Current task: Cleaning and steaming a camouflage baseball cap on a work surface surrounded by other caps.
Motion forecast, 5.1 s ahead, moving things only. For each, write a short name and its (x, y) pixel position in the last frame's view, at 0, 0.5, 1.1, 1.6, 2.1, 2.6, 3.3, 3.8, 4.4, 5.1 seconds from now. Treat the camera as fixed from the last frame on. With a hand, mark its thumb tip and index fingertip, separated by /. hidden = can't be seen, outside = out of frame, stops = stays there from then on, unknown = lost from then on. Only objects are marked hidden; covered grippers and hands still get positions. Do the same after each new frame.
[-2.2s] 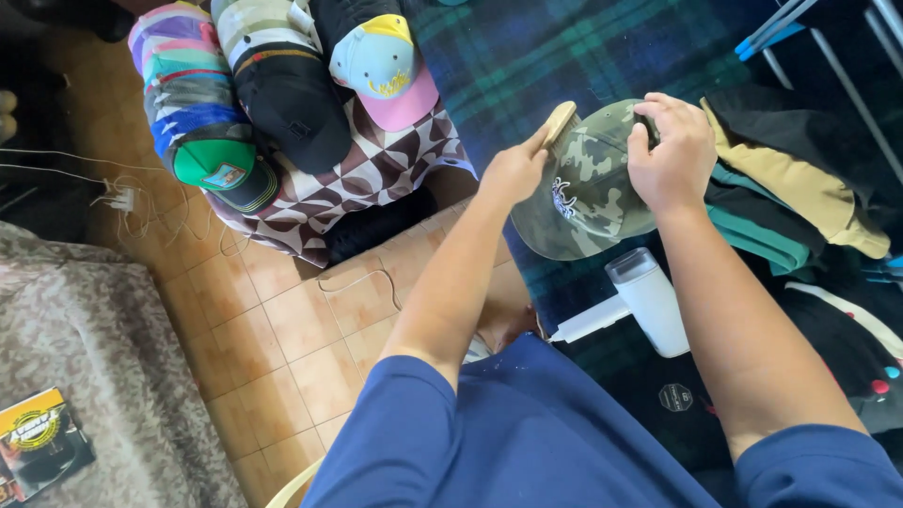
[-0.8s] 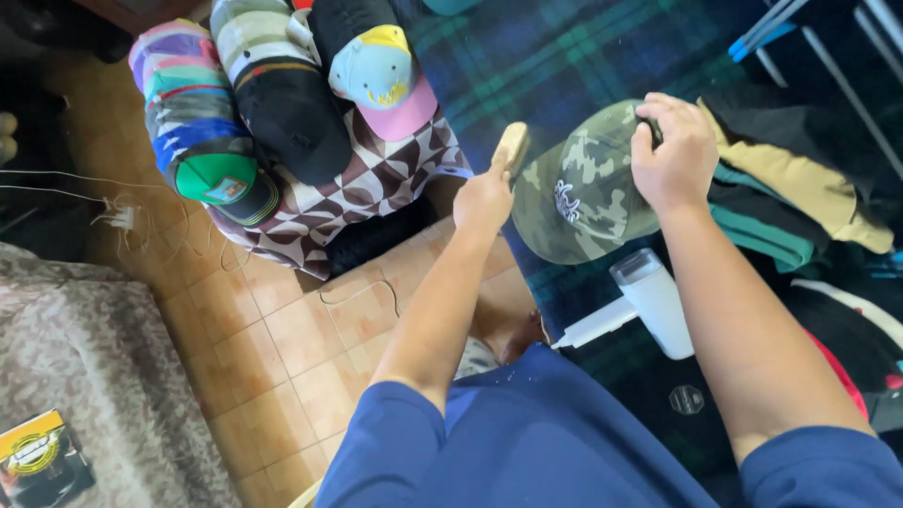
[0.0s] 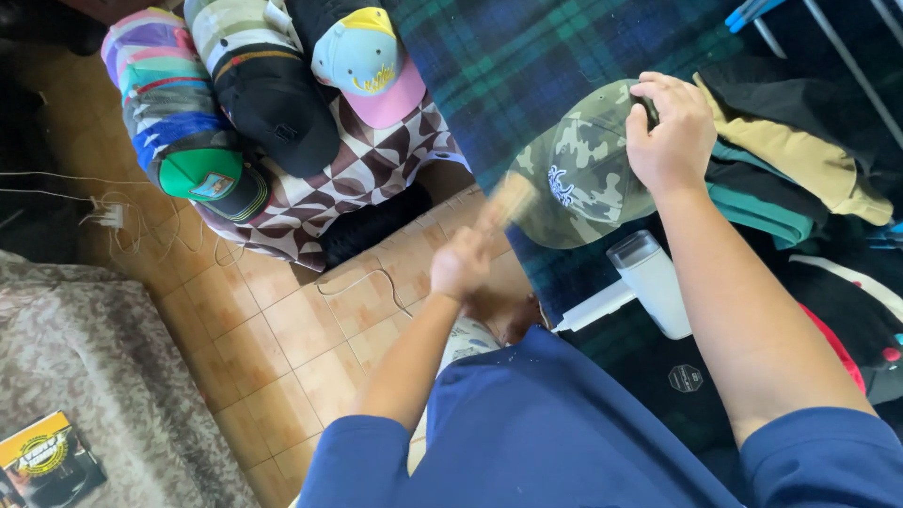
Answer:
wooden brush: (501, 209) (468, 157) (538, 234) (566, 232) (471, 188) (535, 137) (579, 262) (556, 227) (500, 214) (509, 131)
left hand: (488, 247)/(488, 223) (466, 191)/(458, 158) (531, 273)/(525, 275) (519, 231)/(559, 228) (448, 228)/(464, 193) (530, 170)/(526, 138) (552, 292)/(573, 269) (524, 222)/(556, 221) (489, 217)/(460, 256) (495, 156)/(499, 133)

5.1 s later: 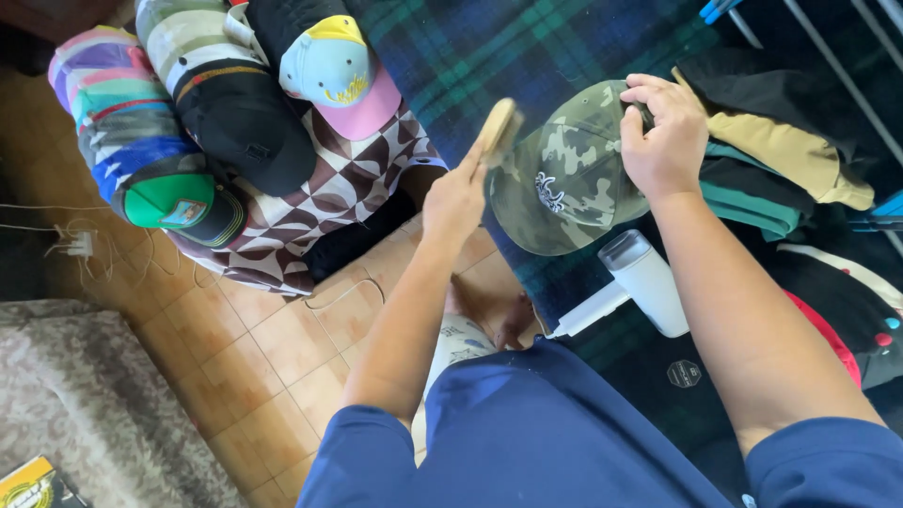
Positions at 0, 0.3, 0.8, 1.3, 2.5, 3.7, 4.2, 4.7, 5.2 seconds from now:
wooden brush: (492, 137) (515, 118) (583, 110) (644, 117) (663, 70) (652, 229) (554, 187) (618, 175) (688, 149)
camouflage baseball cap: (571, 169) (574, 170) (596, 165) (595, 176) (585, 177) (622, 159) (603, 174) (600, 188) (598, 176)
left hand: (480, 164)/(482, 139) (496, 157)/(497, 124) (551, 156)/(560, 117) (585, 151)/(616, 134) (620, 56)/(646, 57) (595, 242)/(602, 245) (567, 108)/(587, 84) (573, 113)/(593, 92) (573, 104)/(589, 85)
right hand: (636, 107)/(621, 100) (650, 105)/(641, 92) (676, 108)/(657, 81) (724, 87)/(704, 72) (660, 182)/(681, 163) (615, 230)/(669, 216) (567, 227)/(565, 212) (624, 234)/(605, 222) (679, 183)/(706, 155)

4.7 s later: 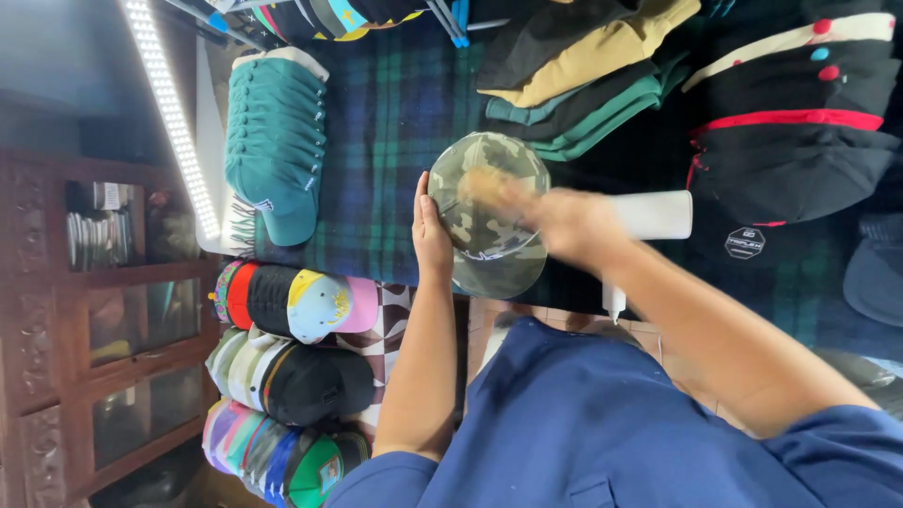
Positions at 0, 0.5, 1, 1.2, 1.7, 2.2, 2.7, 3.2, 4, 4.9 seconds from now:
wooden brush: (494, 193) (514, 131) (534, 304) (543, 321) (483, 284) (453, 269) (516, 301) (675, 287) (672, 274) (672, 274)
white handheld steamer: (645, 217) (645, 217) (645, 217) (645, 217) (645, 217) (645, 217) (645, 217) (645, 217) (632, 200) (557, 236)
camouflage baseball cap: (488, 216) (483, 208) (478, 207) (472, 208) (473, 204) (502, 207) (502, 207) (499, 210) (489, 208) (487, 210)
left hand: (425, 200)/(424, 174) (421, 194)/(423, 169) (422, 195)/(426, 172) (413, 195)/(424, 172) (411, 203)/(420, 180) (423, 219)/(449, 239) (417, 227)/(443, 248) (432, 234)/(447, 244) (447, 237)/(461, 241) (459, 254)/(456, 259)
right hand: (539, 220)/(524, 223) (532, 155)/(527, 122) (533, 329)/(549, 300) (534, 347)/(558, 320) (470, 320)/(495, 290) (452, 300)/(443, 282) (502, 331)/(503, 313) (652, 324)/(660, 306) (608, 262)/(622, 240) (543, 281)/(567, 287)

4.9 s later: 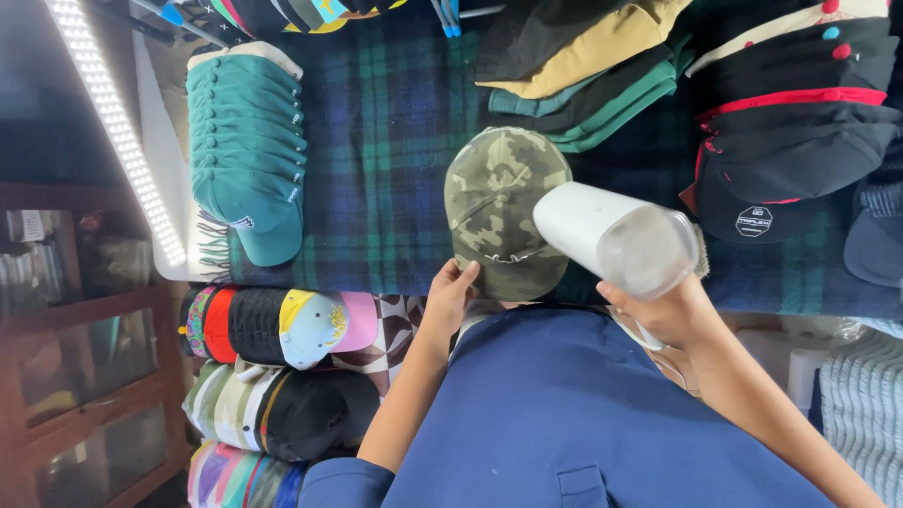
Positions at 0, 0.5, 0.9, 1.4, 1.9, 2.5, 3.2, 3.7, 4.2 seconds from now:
white handheld steamer: (614, 237) (549, 238) (560, 271) (563, 276) (585, 249) (574, 166) (555, 86) (580, 74) (580, 66)
camouflage baseball cap: (506, 212) (506, 207) (502, 208) (501, 208) (508, 209) (505, 211) (518, 210) (525, 204) (530, 199)
left hand: (480, 260)/(476, 266) (476, 266)/(481, 264) (457, 278)/(451, 285) (455, 271)/(453, 278) (462, 259)/(459, 268) (446, 243)/(448, 229) (483, 187)/(470, 161) (483, 182)/(472, 159) (485, 184)/(477, 158)
right hand: (595, 284)/(619, 287) (567, 288)/(582, 219) (567, 317)/(578, 282) (556, 313)/(575, 296) (578, 292)/(587, 297) (577, 227)/(618, 206) (568, 146)/(600, 110) (596, 121)/(607, 114) (600, 92)/(602, 103)

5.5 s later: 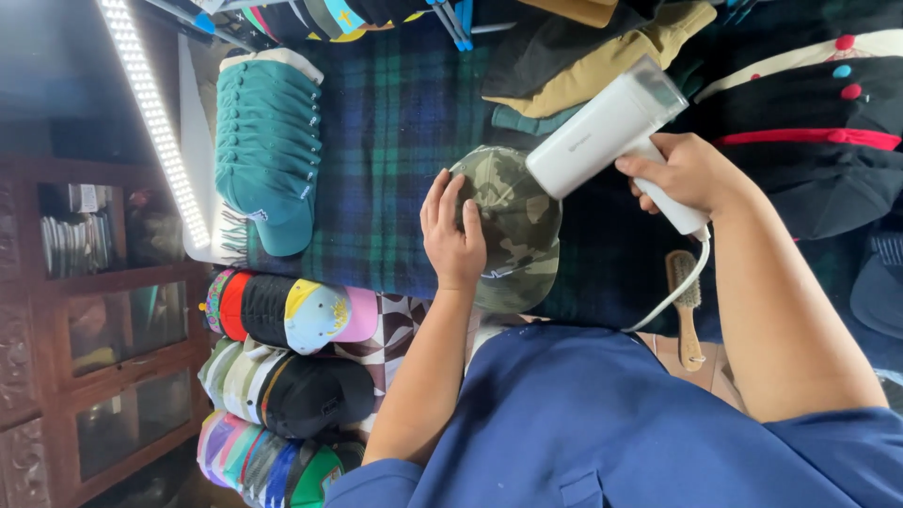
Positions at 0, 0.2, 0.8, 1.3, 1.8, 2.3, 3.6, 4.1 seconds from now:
white handheld steamer: (605, 130) (614, 127) (625, 197) (621, 218) (619, 229) (624, 231) (572, 242) (550, 281)
camouflage baseball cap: (506, 226) (507, 226) (507, 228) (502, 227) (506, 229) (503, 228) (477, 227) (470, 230)
left hand: (468, 203)/(462, 178) (467, 203)/(462, 178) (468, 204)/(462, 179) (466, 205)/(460, 179) (468, 205)/(461, 179) (467, 204)/(460, 178) (465, 219)/(454, 182) (457, 230)/(452, 189)
right hand: (624, 164)/(631, 168) (624, 162)/(632, 168) (624, 236)/(626, 237) (617, 259)/(619, 255) (609, 268)/(611, 267) (614, 268)/(616, 267) (559, 294)/(580, 272) (512, 315)/(522, 325)

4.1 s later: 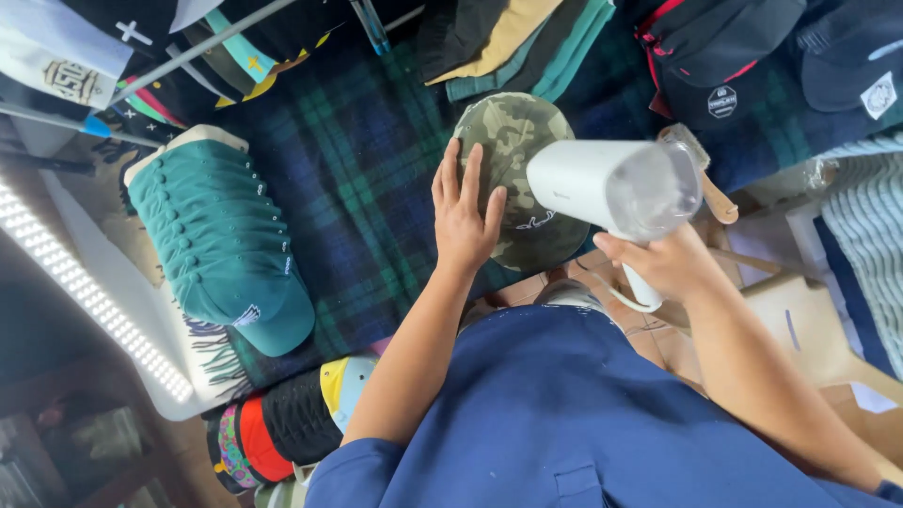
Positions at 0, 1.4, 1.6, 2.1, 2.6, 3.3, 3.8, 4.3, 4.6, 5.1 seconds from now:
white handheld steamer: (614, 186) (617, 222) (630, 197) (606, 239) (638, 155) (619, 233) (632, 128) (586, 57) (561, 38) (620, 111)
camouflage baseball cap: (516, 179) (530, 169) (532, 169) (532, 168) (533, 166) (524, 159) (527, 151) (530, 147) stops
left hand: (502, 188)/(478, 149) (500, 190)/(479, 145) (499, 189)/(479, 145) (502, 189)/(480, 145) (499, 188)/(477, 145) (499, 185)/(476, 142) (494, 172)/(478, 141) (492, 163)/(481, 141) stops
right hand: (597, 240)/(608, 246) (587, 259)/(581, 250) (607, 237)/(595, 228) (584, 277)/(574, 269) (623, 201)/(612, 200) (605, 272)/(591, 267) (641, 173)/(629, 175) (619, 89)/(619, 96) (594, 70)/(595, 76) (642, 149)/(624, 149)

